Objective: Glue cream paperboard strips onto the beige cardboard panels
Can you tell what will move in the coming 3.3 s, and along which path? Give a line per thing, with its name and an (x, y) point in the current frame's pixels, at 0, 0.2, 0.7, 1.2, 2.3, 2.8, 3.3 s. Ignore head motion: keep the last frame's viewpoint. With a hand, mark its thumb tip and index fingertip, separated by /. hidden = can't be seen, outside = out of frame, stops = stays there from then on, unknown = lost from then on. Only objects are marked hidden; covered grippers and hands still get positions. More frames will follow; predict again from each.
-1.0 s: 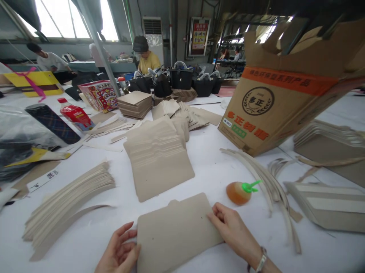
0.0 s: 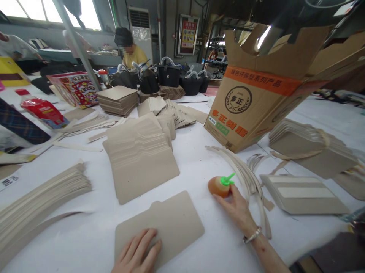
beige cardboard panel with tab: (161, 227) (161, 230) (160, 230) (160, 229) (157, 232) (157, 234) (155, 229)
amber glue bottle with green nozzle: (220, 186) (230, 196) (226, 222) (216, 224) (213, 230) (188, 242) (157, 256)
left hand: (144, 256)/(158, 243) (144, 258)/(157, 245) (144, 256)/(160, 243) (148, 257)/(160, 243) (147, 258)/(161, 243) outside/(162, 253) outside
right hand: (218, 194)/(222, 183) (234, 196)/(231, 182) (225, 228)/(232, 202) (212, 232)/(217, 208) (211, 236)/(215, 213) unknown

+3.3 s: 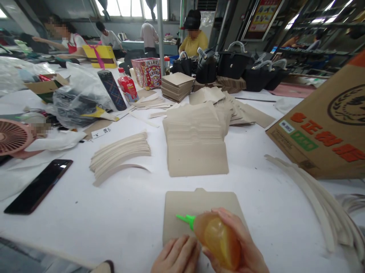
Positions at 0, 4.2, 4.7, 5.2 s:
beige cardboard panel with tab: (202, 212) (213, 216) stops
amber glue bottle with green nozzle: (216, 238) (294, 213) stops
wide cream paperboard strip: (119, 168) (199, 218) stops
right hand: (209, 244)/(218, 217) (245, 218)/(248, 231) (243, 216)/(248, 229) (242, 215)/(248, 233)

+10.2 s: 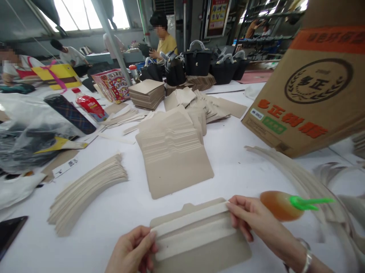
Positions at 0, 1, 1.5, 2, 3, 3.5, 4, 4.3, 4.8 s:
beige cardboard panel with tab: (200, 241) (200, 241) (200, 241) (200, 241) (181, 234) hidden hidden hidden hidden
wide cream paperboard strip: (197, 237) (197, 237) (197, 237) (197, 237) (189, 226) (189, 236) (191, 253) (192, 272) (192, 272)
narrow cream paperboard strip: (191, 218) (186, 217) (186, 216) (190, 214) (190, 218) (189, 222) (187, 227) (186, 230) (186, 230)
beige cardboard panel with tab: (180, 173) (180, 173) (180, 173) (180, 173) (180, 173) (178, 174) (178, 176) (179, 183) (169, 187)

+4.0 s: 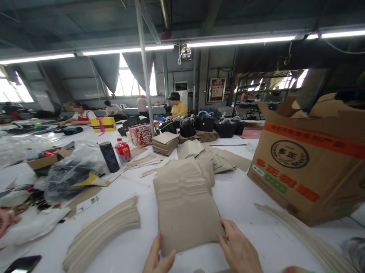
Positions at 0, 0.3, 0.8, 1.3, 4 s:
amber glue bottle with green nozzle: (298, 270) (298, 270) (298, 270) (298, 270) outside
beige cardboard panel with tab: (189, 224) (191, 230) (185, 229) (195, 219) outside
left hand: (170, 244)/(160, 232) (163, 236)/(157, 229) (154, 223)/(161, 224) (158, 232)/(160, 232) outside
right hand: (219, 231)/(217, 225) (215, 229)/(222, 236) (204, 215)/(198, 215) (210, 206)/(210, 207) outside

